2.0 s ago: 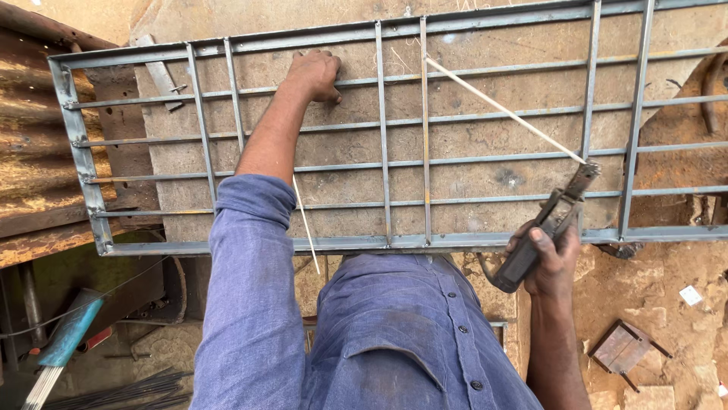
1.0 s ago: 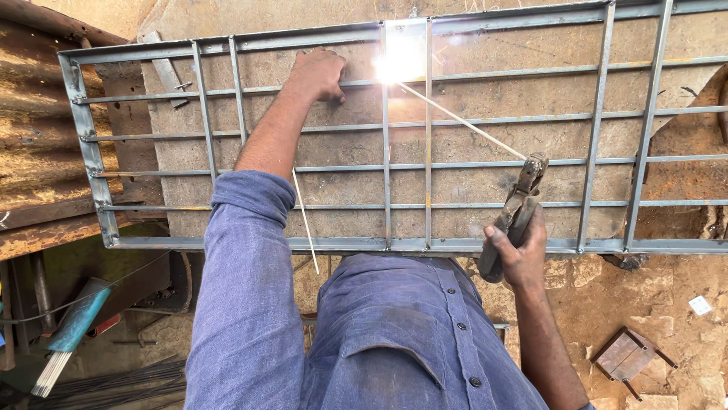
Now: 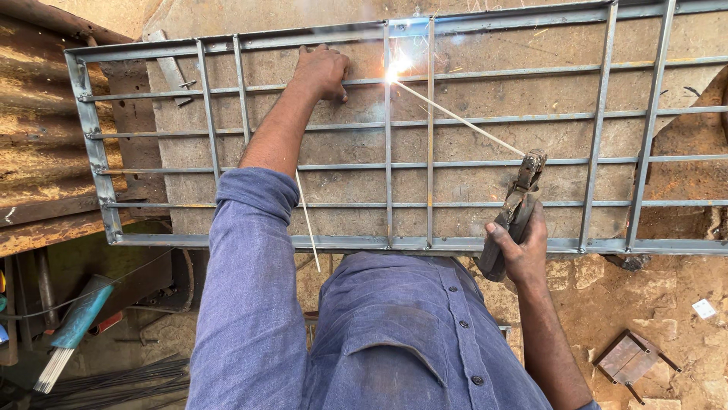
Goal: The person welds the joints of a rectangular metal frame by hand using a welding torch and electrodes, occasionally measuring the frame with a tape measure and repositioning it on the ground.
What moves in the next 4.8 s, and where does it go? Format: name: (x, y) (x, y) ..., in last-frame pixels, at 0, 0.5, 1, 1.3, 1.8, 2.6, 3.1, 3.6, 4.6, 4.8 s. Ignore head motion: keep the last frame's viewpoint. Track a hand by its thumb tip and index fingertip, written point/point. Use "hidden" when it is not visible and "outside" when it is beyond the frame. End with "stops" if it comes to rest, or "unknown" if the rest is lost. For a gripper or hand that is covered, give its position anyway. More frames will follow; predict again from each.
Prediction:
black welding electrode holder with rod: (514, 214) (529, 205) (542, 214) (553, 220) (549, 218) (555, 216) (556, 224) (536, 293) (503, 297) (503, 297)
left hand: (345, 103)/(340, 79) (346, 104)/(341, 76) (340, 100)/(338, 73) (341, 99)/(338, 72) (340, 101)/(336, 76) (308, 144)/(293, 135) (328, 180)/(313, 158) (352, 160)/(346, 118) (344, 171)/(341, 146) (343, 170)/(342, 148)
right hand: (490, 224)/(516, 202) (508, 211)/(529, 187) (523, 214)/(543, 186) (532, 222)/(552, 200) (530, 220)/(544, 206) (539, 217)/(552, 194) (544, 222)/(551, 201) (525, 299)/(535, 266) (486, 302)/(501, 276) (488, 304)/(501, 277)

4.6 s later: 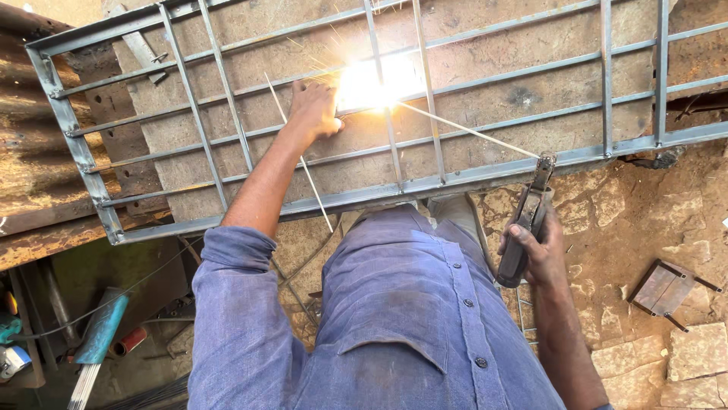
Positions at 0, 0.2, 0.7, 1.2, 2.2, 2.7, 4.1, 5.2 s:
black welding electrode holder with rod: (530, 219) (530, 218) (531, 216) (533, 214) (559, 229) (557, 227) (590, 205) (407, 185)
left hand: (340, 129)/(333, 103) (340, 127)/(334, 105) (341, 127)/(333, 105) (340, 128)/(333, 101) (339, 126)/(333, 108) (338, 128)/(331, 102) (331, 89)/(312, 53) (354, 68)/(355, 52)
right hand: (513, 227)/(523, 200) (515, 227)/(524, 200) (516, 226)/(527, 200) (514, 227)/(529, 202) (541, 235)/(555, 209) (536, 238)/(561, 207) (605, 212)/(592, 178) (404, 206)/(416, 170)

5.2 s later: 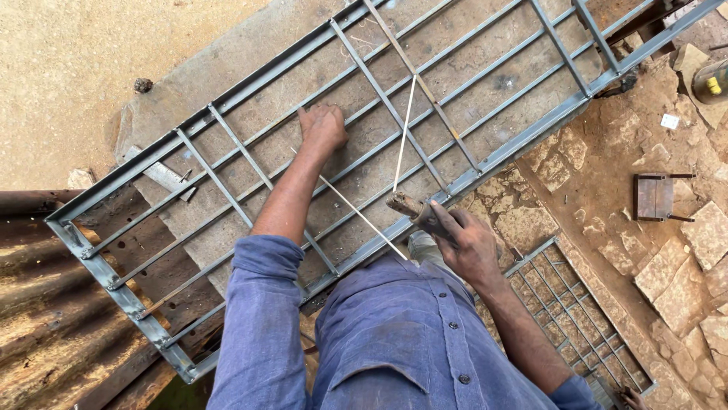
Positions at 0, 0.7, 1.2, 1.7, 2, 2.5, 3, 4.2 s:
black welding electrode holder with rod: (430, 219) (428, 209) (437, 205) (437, 206) (434, 206) (429, 223) (418, 225) (413, 223)
right hand: (434, 238)/(433, 203) (434, 230)/(433, 193) (438, 225)/(445, 185) (440, 225)/(445, 187) (439, 227)/(441, 189) (433, 241)/(433, 206) (425, 245)/(419, 209) (417, 244)/(412, 206)

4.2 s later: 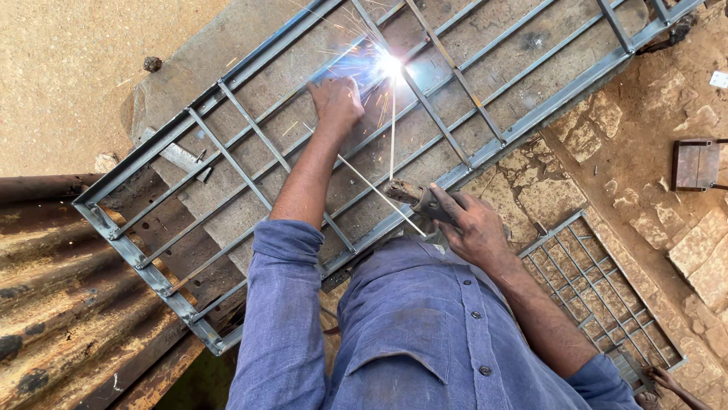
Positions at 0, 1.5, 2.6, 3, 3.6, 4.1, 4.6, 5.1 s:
black welding electrode holder with rod: (432, 204) (451, 214) (454, 208) (456, 209) (467, 194) (438, 212) (438, 194) (438, 190)
left hand: (355, 107)/(348, 87) (381, 141)/(380, 132) (385, 141)/(383, 120) (373, 155)/(364, 134) (358, 168)/(344, 150) (376, 173)/(352, 141) (379, 179)/(356, 146) (381, 177)/(357, 145)
right hand: (437, 225)/(432, 185) (454, 236)/(459, 200) (455, 231)/(462, 196) (449, 222)/(455, 189) (459, 207)/(468, 176) (433, 223)/(428, 198) (444, 215)/(441, 181) (443, 209)/(440, 173)

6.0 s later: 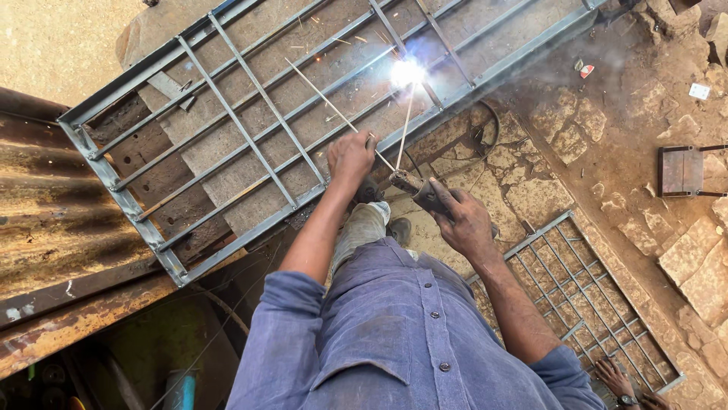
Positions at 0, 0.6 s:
loose white welding electrode: (339, 114) (287, 99)
left hand: (377, 139)/(369, 136) (296, 168)/(286, 155)

